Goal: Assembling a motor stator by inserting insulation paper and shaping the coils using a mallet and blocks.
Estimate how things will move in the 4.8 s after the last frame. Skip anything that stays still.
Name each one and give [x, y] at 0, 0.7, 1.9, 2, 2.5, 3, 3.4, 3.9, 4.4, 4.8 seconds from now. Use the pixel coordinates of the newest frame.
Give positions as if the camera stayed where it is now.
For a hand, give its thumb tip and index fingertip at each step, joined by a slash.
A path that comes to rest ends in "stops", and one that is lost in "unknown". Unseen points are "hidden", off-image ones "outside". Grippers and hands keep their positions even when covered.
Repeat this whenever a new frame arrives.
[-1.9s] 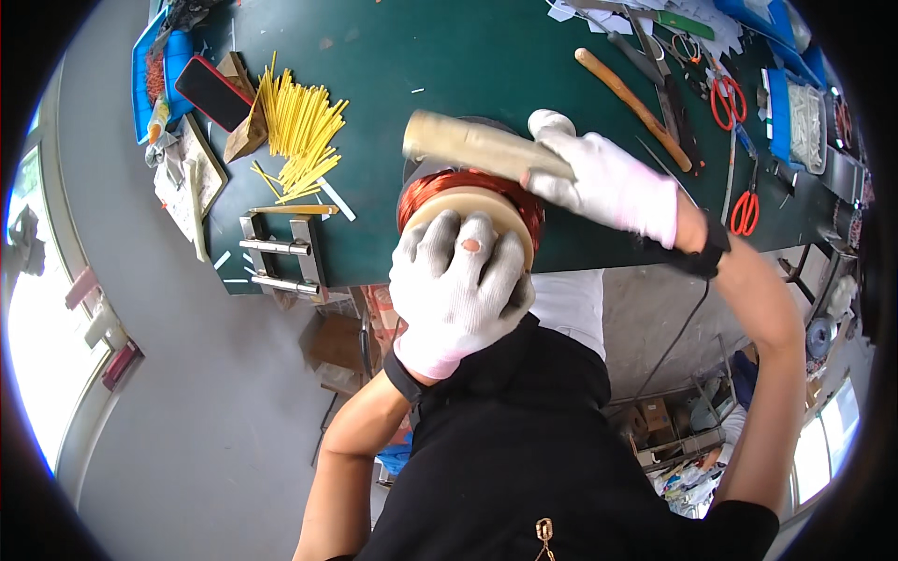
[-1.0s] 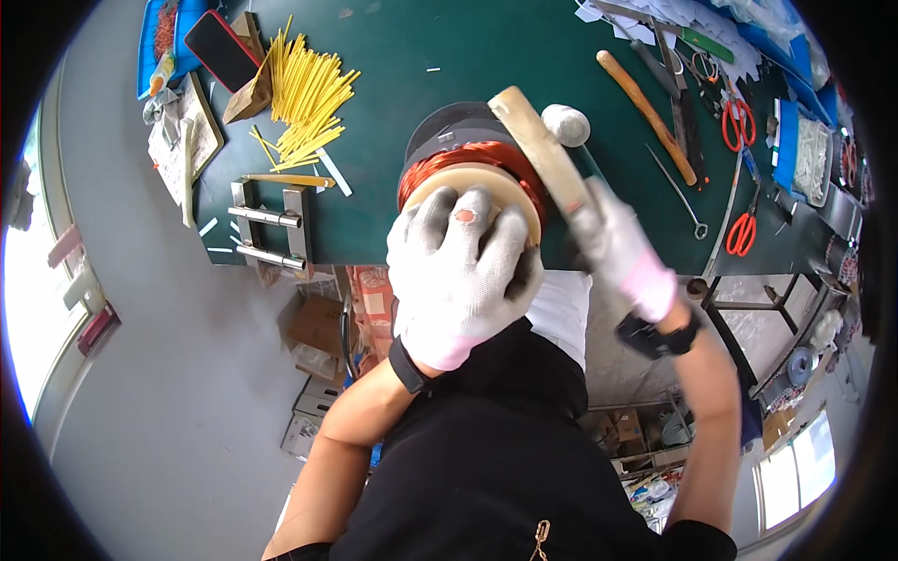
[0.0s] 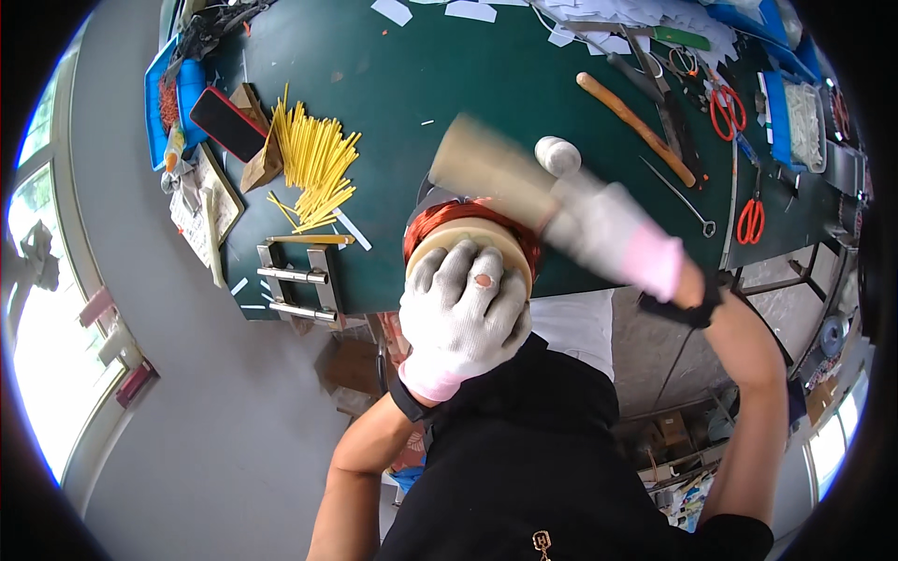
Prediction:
copper-wound motor stator: [470, 212] [471, 214] [464, 199] [459, 198] [475, 198] [479, 208] [463, 209] [480, 237] [480, 237] [467, 238]
pale wooden beating stick: [547, 203] [550, 209] [574, 170] [552, 211] [583, 145] [561, 156] [511, 162] [635, 189] [586, 168] [579, 143]
round beige shaping block: [469, 252] [466, 254] [465, 249] [468, 245] [469, 245] [472, 247] [460, 247] [380, 183] [373, 78] [373, 78]
left hand: [505, 299]/[509, 280] [498, 309]/[509, 296] [490, 314]/[512, 300] [489, 314]/[515, 301] [506, 288]/[513, 262] [497, 305]/[511, 292] [491, 323]/[522, 303] [369, 206]/[333, 130] [434, 223]/[389, 165] [437, 247]/[423, 208]
right hand: [549, 211]/[562, 195] [543, 215]/[561, 204] [565, 197]/[566, 182] [558, 207]/[564, 202] [554, 184]/[570, 180] [522, 170]/[549, 155] [512, 187]/[535, 159] [626, 201]/[643, 185] [577, 175]/[589, 165] [563, 157]/[578, 139]

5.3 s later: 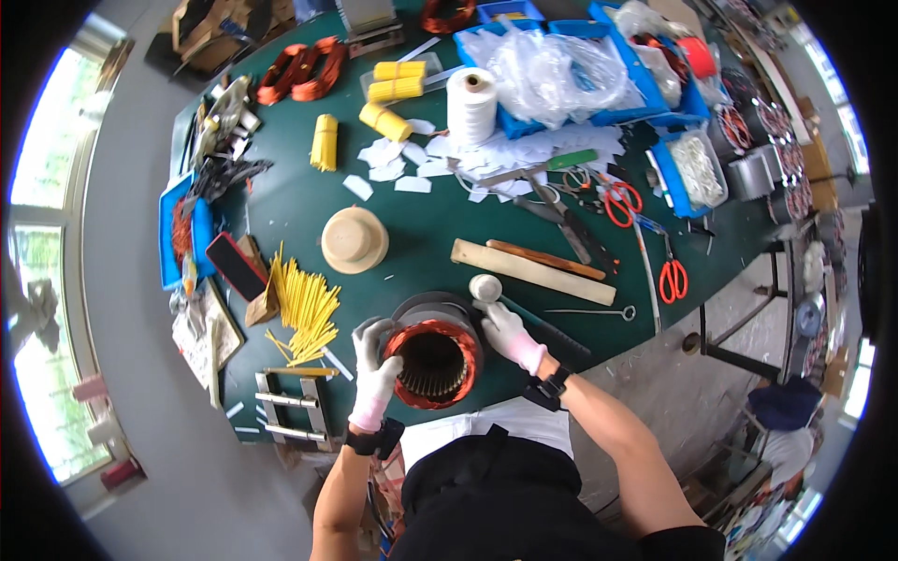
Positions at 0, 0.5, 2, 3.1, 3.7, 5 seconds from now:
long steel lacing needle: [591, 311] [580, 314] hidden [655, 421] hidden [505, 393]
chair with red patterned cushion: [389, 491] [389, 491] [389, 491] [411, 507] [396, 489] [393, 461]
left hand: [395, 364]/[386, 329] [382, 371]/[367, 345] [478, 448]/[461, 457] [398, 526]/[376, 522] [382, 483]/[378, 486] [325, 396]/[327, 384]
right hand: [482, 322]/[474, 308] [605, 314]/[607, 297] [643, 162]/[644, 142] [623, 440]/[635, 433] [567, 468]/[571, 458] [518, 389]/[511, 383]

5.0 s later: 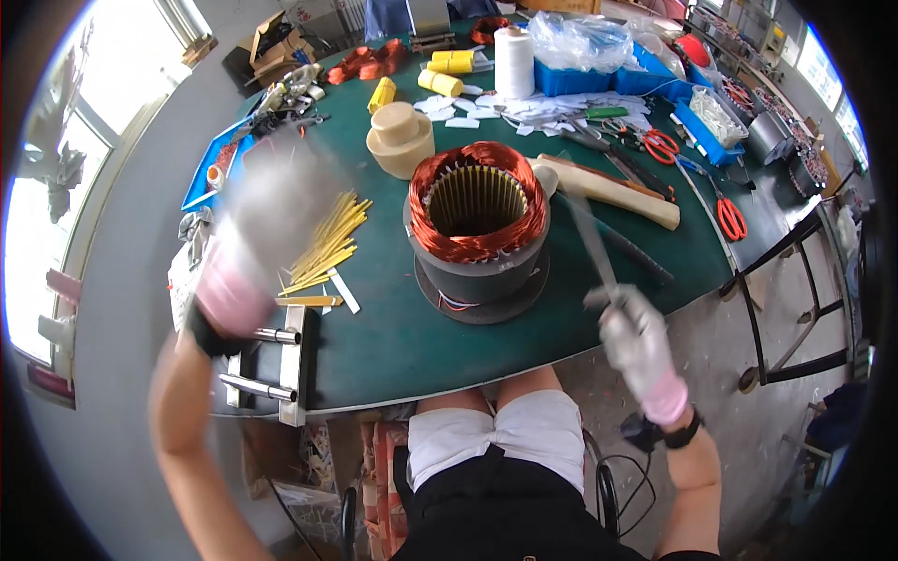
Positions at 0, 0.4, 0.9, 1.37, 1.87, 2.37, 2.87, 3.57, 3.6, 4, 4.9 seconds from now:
copper-wound motor stator: [477, 224] [486, 213] [463, 254] [466, 247] [472, 247] [457, 243] [437, 238] [439, 237] [437, 237] [443, 238] [463, 250]
long steel lacing needle: [595, 252] [533, 167] [521, 184] [624, 259] [596, 305] [619, 305] [595, 285] [600, 286] [600, 285] [582, 294] [563, 255]
small flat black plate: hidden [513, 231] [450, 236] [455, 221] [468, 221] [433, 239] [489, 276] [501, 278] [499, 279] [508, 290] hidden
left hand: [319, 191]/[333, 165] [483, 223]/[495, 206] [436, 248]/[438, 227] [441, 242]/[440, 220] [455, 240]/[457, 222] [435, 253]/[439, 240] [485, 300]/[501, 284] [513, 289]/[507, 284] [510, 293]/[508, 286] [513, 300]/[504, 298] [398, 241]/[399, 246]
right hand: [603, 306]/[591, 306] [532, 199]/[521, 199] [536, 226]/[528, 231] [624, 300]/[619, 310] [655, 343]/[630, 312] [669, 342]/[653, 318] [640, 338]/[630, 316] [667, 331]/[644, 304] [670, 327]/[645, 300] [622, 326]/[606, 304] [591, 268]/[594, 279]

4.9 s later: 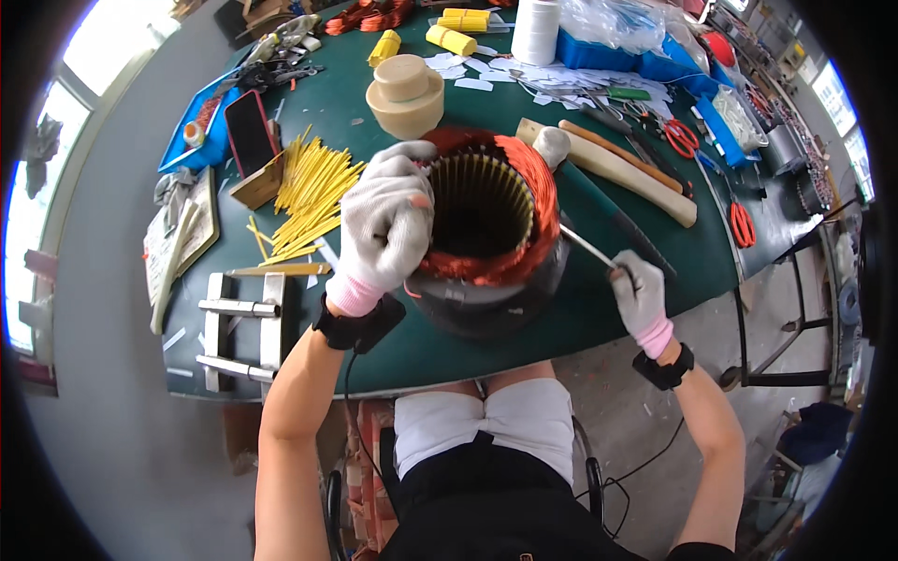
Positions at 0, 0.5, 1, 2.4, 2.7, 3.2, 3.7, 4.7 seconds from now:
copper-wound motor stator: [480, 227] [497, 219] [451, 194] [478, 221] [528, 252] [456, 202] [446, 219] [414, 249]
long steel lacing needle: [586, 247] [612, 244] [642, 240] [600, 276] [618, 313] [684, 233] [628, 289] [616, 293]
small flat black plate: hidden hidden [547, 212] hidden [595, 342] [567, 244] [543, 266] [479, 294]
metal twin-roller stand: [240, 330] [227, 316] [220, 302] stops
left hand: [418, 219]/[419, 225] [272, 339]/[253, 311] [539, 258]/[558, 250] [531, 352]/[542, 295] [460, 282]/[449, 278] [538, 273]/[559, 266] [524, 315]/[549, 305] [496, 340]/[528, 322]
right hand: [615, 267]/[615, 277] [635, 269]/[637, 276] [688, 283]/[693, 291] [640, 296]/[641, 318] [617, 307]/[619, 315] [705, 293]/[704, 302] [670, 344]/[664, 321] [700, 327]/[681, 303]

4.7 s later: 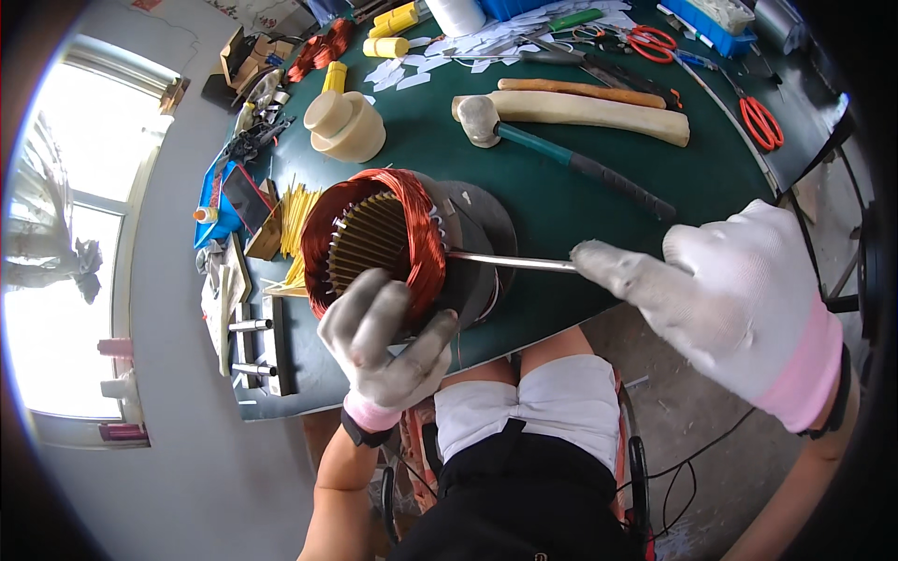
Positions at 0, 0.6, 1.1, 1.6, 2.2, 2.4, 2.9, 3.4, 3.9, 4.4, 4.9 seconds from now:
copper-wound motor stator: [396, 255] [397, 229] [384, 240] [390, 227] [403, 241] [396, 242] [409, 238] [407, 223] [370, 255] [399, 232] [403, 225]
long steel lacing needle: [533, 264] [558, 242] [642, 248] [554, 197] [553, 291] [544, 292] [531, 287] [570, 242] [653, 245] [583, 219] [635, 168]
small flat black plate: [457, 283] hidden hidden hidden [471, 257] [466, 267] hidden hidden hidden [548, 230] [509, 180]
left hand: [449, 330]/[462, 310] [470, 314]/[475, 283] [377, 286]/[371, 289] [459, 274]/[468, 254] [446, 318]/[447, 296] [451, 317]/[444, 296] [463, 312]/[451, 306] [498, 289]/[482, 283] [383, 303]/[362, 301] [468, 299]/[475, 296] [484, 238]/[492, 231]
right hand: [686, 283]/[632, 257] [618, 277]/[596, 247] [623, 245]/[640, 253] [624, 214]/[650, 222] [643, 337]/[612, 317] [657, 329]/[612, 308] [619, 332]/[585, 305] [625, 255]/[622, 249] [640, 267]/[673, 268] [631, 233]/[643, 234] [709, 228]/[698, 223]

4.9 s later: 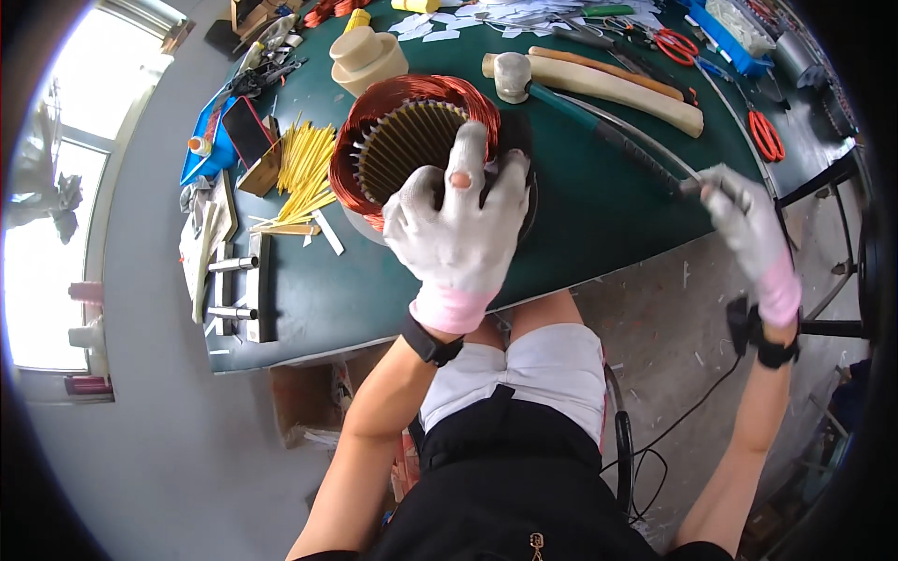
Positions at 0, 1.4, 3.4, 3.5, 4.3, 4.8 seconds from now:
copper-wound motor stator: [418, 157] [429, 147] [421, 156] [418, 156] [395, 146] [436, 152]
long steel lacing needle: [638, 136] [627, 192] [566, 204] [561, 207] [672, 220] [615, 185]
small flat black plate: [515, 136] [517, 206] [487, 211] [482, 210] [502, 201] [518, 193]
left hand: [497, 178]/[509, 169] [475, 230]/[458, 189] [443, 258]/[465, 229] [444, 258]/[466, 230] [380, 180]/[388, 193] [448, 209]/[430, 195]
right hand: [704, 193]/[692, 192] [653, 226]/[656, 230] [704, 260]/[652, 218] [697, 266]/[648, 223] [657, 229]/[679, 249] [635, 199]/[644, 203]

